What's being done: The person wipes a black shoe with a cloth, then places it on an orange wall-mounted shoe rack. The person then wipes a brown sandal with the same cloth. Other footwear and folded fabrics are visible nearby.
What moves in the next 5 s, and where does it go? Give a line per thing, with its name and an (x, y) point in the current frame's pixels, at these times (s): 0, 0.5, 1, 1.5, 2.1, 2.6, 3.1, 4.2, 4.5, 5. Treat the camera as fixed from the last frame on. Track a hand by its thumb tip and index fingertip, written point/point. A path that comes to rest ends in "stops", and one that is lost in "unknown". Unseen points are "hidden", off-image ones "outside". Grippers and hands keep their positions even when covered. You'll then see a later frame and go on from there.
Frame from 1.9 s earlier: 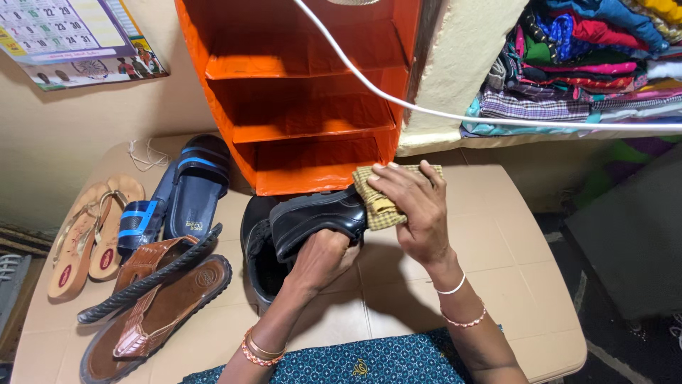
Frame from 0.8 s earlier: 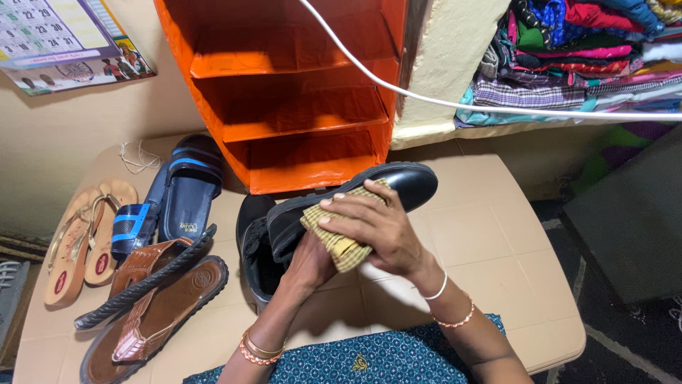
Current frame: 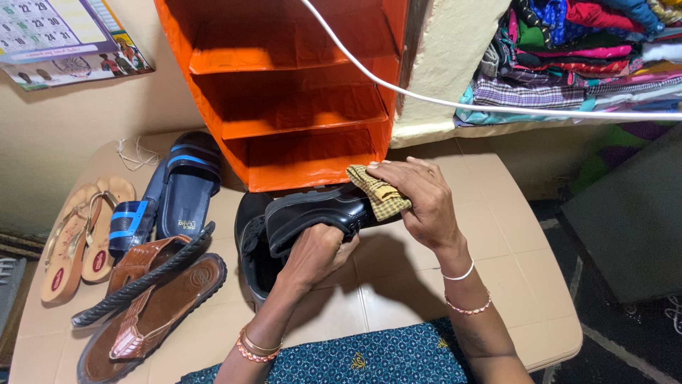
yellow checked cloth: (380, 192) (378, 190) (369, 194) (368, 194) (363, 201) (378, 191) (340, 221) (360, 203) (362, 200) (350, 214)
left hand: (355, 239)/(344, 237) (353, 237)/(341, 237) (348, 239)/(338, 238) (349, 239)/(336, 238) (347, 242)/(336, 240) (350, 234)/(336, 238) (342, 247)/(341, 226) (337, 239)/(328, 239) (342, 237)/(331, 237) (331, 244)/(332, 239)
right hand: (404, 192)/(371, 168) (402, 193)/(369, 168) (390, 194)/(358, 172) (388, 196)/(358, 173) (385, 202)/(352, 181) (400, 192)/(368, 171) (340, 230)/(320, 217) (367, 202)/(345, 186) (375, 198)/(350, 180) (369, 211)/(339, 192)

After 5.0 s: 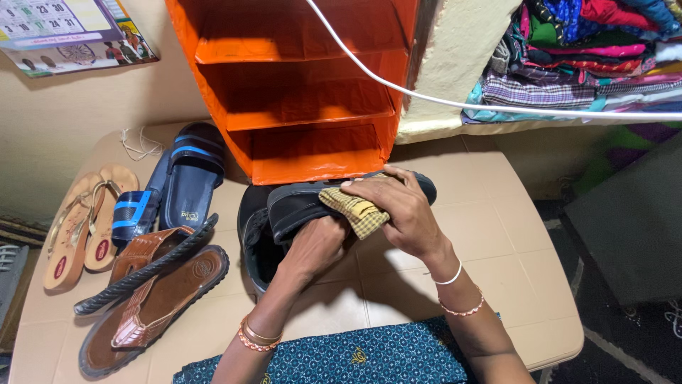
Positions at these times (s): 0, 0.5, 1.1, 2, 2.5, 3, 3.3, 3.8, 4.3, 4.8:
black lace-up shoe: (348, 204) (354, 206) (355, 210) (344, 202) (346, 197) (349, 197) (339, 194) (347, 199) (352, 199) (337, 196)
yellow checked cloth: (357, 209) (348, 221) (346, 221) (368, 193) (353, 205) (342, 215) (384, 182) (357, 205) (345, 216) (367, 189)
left hand: (336, 239)/(336, 234) (337, 241)/(335, 235) (344, 245)/(338, 236) (339, 232)/(327, 235) (338, 230)/(332, 222) (330, 234)/(333, 216) (342, 226)/(327, 225) (329, 235)/(327, 232) (335, 240)/(336, 218) (334, 227)/(324, 227)
right hand: (376, 207)/(346, 186) (362, 220)/(335, 200) (360, 217)/(335, 198) (390, 203)/(355, 181) (350, 217)/(338, 194) (336, 235)/(329, 202) (381, 190)/(376, 165) (348, 224)/(348, 190) (334, 235)/(329, 198) (360, 201)/(354, 169)

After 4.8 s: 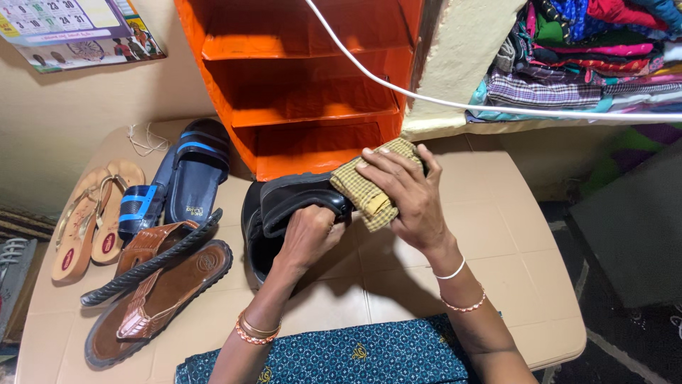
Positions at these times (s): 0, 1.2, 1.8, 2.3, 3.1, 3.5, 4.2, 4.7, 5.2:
black lace-up shoe: (342, 193) (348, 195) (345, 195) (348, 196) (355, 201) (346, 196) (342, 194) stops
yellow checked cloth: (372, 185) (359, 196) (370, 190) (367, 192) (356, 200) (374, 186) (365, 187) (363, 183) (360, 184)
right hand: (365, 197)/(359, 165) (349, 209)/(346, 175) (361, 200)/(359, 168) (365, 196)/(356, 169) (371, 197)/(349, 176) (372, 189)/(365, 162) (353, 206)/(354, 167) (351, 200)/(354, 164) (348, 201)/(350, 165)

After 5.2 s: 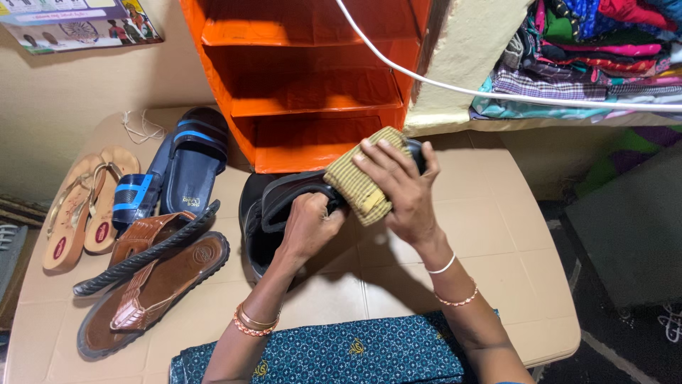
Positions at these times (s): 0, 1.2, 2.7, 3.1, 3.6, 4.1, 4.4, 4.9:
black lace-up shoe: (341, 185) (352, 192) (355, 197) (355, 199) (359, 205) (350, 197) stops
yellow checked cloth: (364, 177) (355, 194) (348, 202) (348, 201) (344, 206) (352, 196) (340, 204) (340, 204)
left hand: (339, 212)/(326, 213) (339, 221)/(339, 215) (349, 221)/(344, 209) (356, 221)/(348, 208) (351, 235)/(341, 209) (338, 224)/(336, 216) (347, 227)/(345, 202) (348, 230)/(346, 206)
right hand: (352, 194)/(355, 158) (350, 199)/(346, 166) (351, 201)/(338, 173) (351, 201)/(338, 174) (347, 205)/(335, 176) (351, 198)/(342, 169) (337, 211)/(327, 181) (338, 209)/(328, 181)

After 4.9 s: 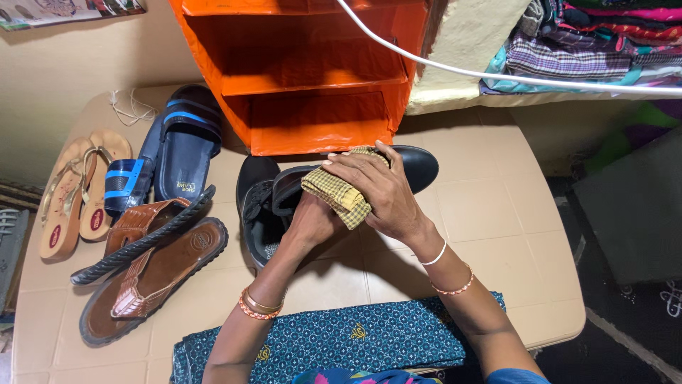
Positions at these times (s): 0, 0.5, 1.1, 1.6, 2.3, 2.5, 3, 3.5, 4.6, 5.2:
black lace-up shoe: (355, 182) (354, 182) (355, 185) (354, 188) (347, 174) (350, 171) (336, 162) (333, 166) (335, 168) (344, 163)
yellow checked cloth: (340, 190) (340, 191) (340, 192) (339, 192) (353, 173) (333, 191) (400, 139) (373, 162) (392, 168) (342, 207)
left hand: (349, 214)/(346, 189) (350, 214)/(346, 189) (353, 214)/(349, 192) (352, 213)/(349, 190) (336, 200)/(339, 189) (339, 197)/(335, 173) (344, 185)/(328, 196) (336, 197)/(342, 185) (342, 187)/(343, 164) (339, 215)/(345, 185)
right hand: (338, 195)/(327, 165) (337, 195)/(328, 165) (341, 195)/(329, 166) (346, 193)/(328, 165) (333, 191)/(337, 151) (322, 211)/(311, 178) (384, 146)/(400, 109) (361, 183)/(364, 144) (388, 175)/(379, 158) (333, 218)/(320, 203)

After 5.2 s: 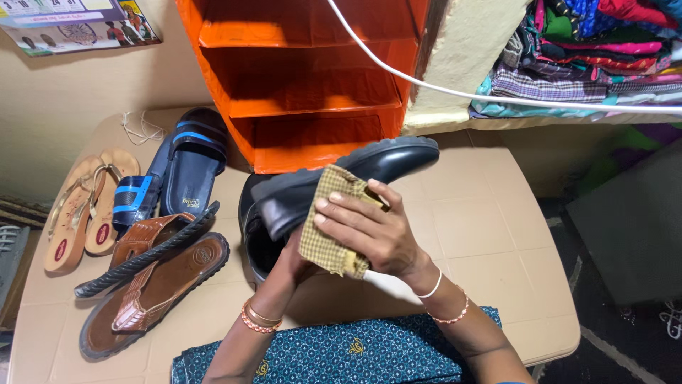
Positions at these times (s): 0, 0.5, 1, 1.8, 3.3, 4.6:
black lace-up shoe: (341, 183) (341, 165) (275, 155) (347, 190) (332, 166) (308, 193)
yellow checked cloth: (339, 222) (398, 168) (331, 241) (378, 187) (358, 207) (355, 192)
left hand: (336, 232)/(341, 204) (332, 194)/(334, 181) (256, 181)/(266, 170) (336, 208)/(347, 200) (292, 179)/(303, 168) (318, 198)/(308, 202)
right hand: (331, 233)/(319, 219) (387, 189)/(388, 159) (322, 250)/(316, 250) (368, 190)/(369, 178) (352, 206)/(340, 199) (352, 208)/(349, 194)

